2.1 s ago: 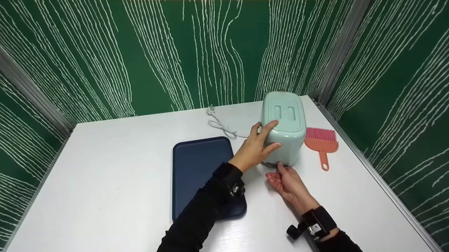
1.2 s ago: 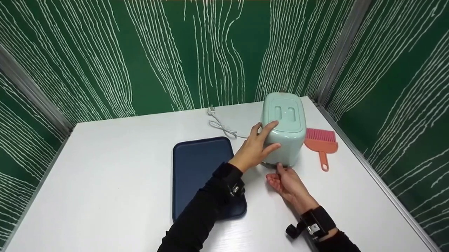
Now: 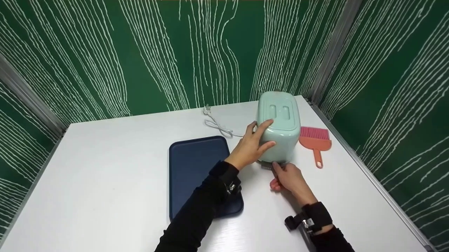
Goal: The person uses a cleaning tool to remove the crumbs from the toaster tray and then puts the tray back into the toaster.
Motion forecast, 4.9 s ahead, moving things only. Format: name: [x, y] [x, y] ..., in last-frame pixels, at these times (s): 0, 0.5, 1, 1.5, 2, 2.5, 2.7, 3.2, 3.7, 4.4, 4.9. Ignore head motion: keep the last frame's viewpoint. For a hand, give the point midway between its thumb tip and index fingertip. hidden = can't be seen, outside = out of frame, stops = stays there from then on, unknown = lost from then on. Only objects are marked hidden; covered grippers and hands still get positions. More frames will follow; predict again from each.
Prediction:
metal toaster crumb tray with gray handle: [268, 165] [268, 165] [268, 167] [268, 167] [268, 168] [268, 169] [268, 170] [269, 171] stops

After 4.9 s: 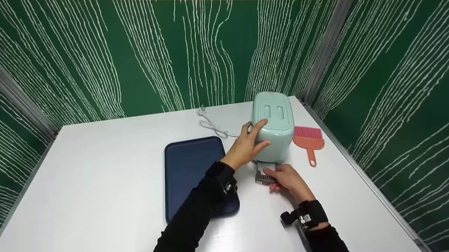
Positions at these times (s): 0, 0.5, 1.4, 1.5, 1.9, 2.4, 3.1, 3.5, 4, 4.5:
metal toaster crumb tray with gray handle: [265, 174] [266, 174] [267, 176] [267, 177] [267, 177] [268, 179] [268, 181] [269, 182] stops
small pile of yellow crumbs: hidden hidden [267, 165] [267, 165] [267, 166] [267, 168] [267, 171] [268, 173] [268, 175] [269, 177]
right hand: [274, 172] [274, 174] [275, 179] [275, 180] [276, 182] [276, 185] [277, 188] [279, 191] [279, 193] [280, 195]

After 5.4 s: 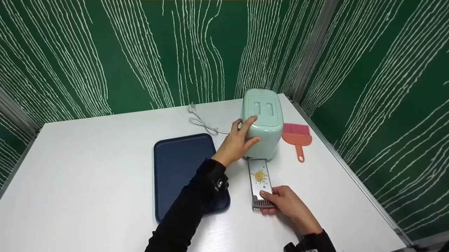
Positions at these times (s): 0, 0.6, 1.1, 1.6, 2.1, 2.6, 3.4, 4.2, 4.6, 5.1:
metal toaster crumb tray with gray handle: [260, 182] [261, 184] [260, 182] [257, 174] [242, 162] [224, 154] [199, 153] [189, 150] [185, 155] [183, 157]
small pile of yellow crumbs: [260, 176] [260, 179] [260, 176] [256, 167] [242, 156] [223, 147] [199, 147] [188, 144] [185, 149] [184, 151]
left hand: [267, 126] [266, 126] [260, 125] [245, 131] [233, 144] [224, 156] [208, 157] [196, 154] [192, 158] [189, 161]
right hand: [269, 194] [269, 197] [268, 194] [264, 186] [250, 175] [232, 168] [206, 165] [217, 165] [255, 166] [303, 145]

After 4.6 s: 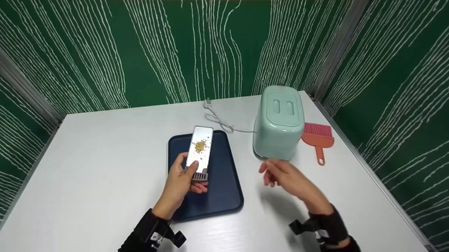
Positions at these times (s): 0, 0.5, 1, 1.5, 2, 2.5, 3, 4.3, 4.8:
metal toaster crumb tray with gray handle: [200, 153] [198, 154] [197, 156] [198, 158] [198, 158] [199, 158] [199, 159] [193, 165] [189, 169]
orange hand brush with pink bristles: [317, 138] [317, 138] [317, 138] [317, 137] [318, 139] [328, 136] [334, 129] [271, 112] [215, 134]
small pile of yellow crumbs: [200, 146] [198, 148] [197, 150] [198, 152] [199, 152] [199, 152] [200, 154] [195, 160] [194, 163]
left hand: [206, 156] [204, 159] [203, 162] [203, 163] [204, 164] [203, 164] [203, 165] [194, 167] [192, 171]
right hand: [272, 168] [325, 147] [327, 148] [330, 152] [334, 152] [341, 146] [346, 142] [292, 128] [244, 144]

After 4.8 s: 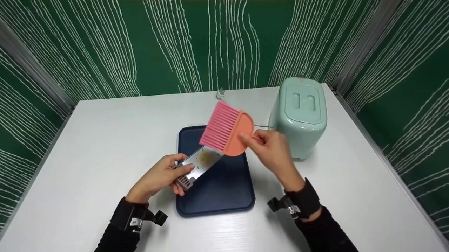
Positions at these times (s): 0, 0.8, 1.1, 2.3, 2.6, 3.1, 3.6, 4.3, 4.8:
metal toaster crumb tray with gray handle: [200, 164] [187, 174] [187, 174] [188, 167] [189, 165] [191, 161] stops
orange hand brush with pink bristles: [229, 130] [203, 150] [204, 150] [211, 146] [213, 146] [216, 144] [221, 143] [226, 141] [229, 138]
right hand: [259, 141] [231, 155] [231, 156] [237, 153] [238, 152] [240, 150] [244, 149] [248, 147] [251, 144]

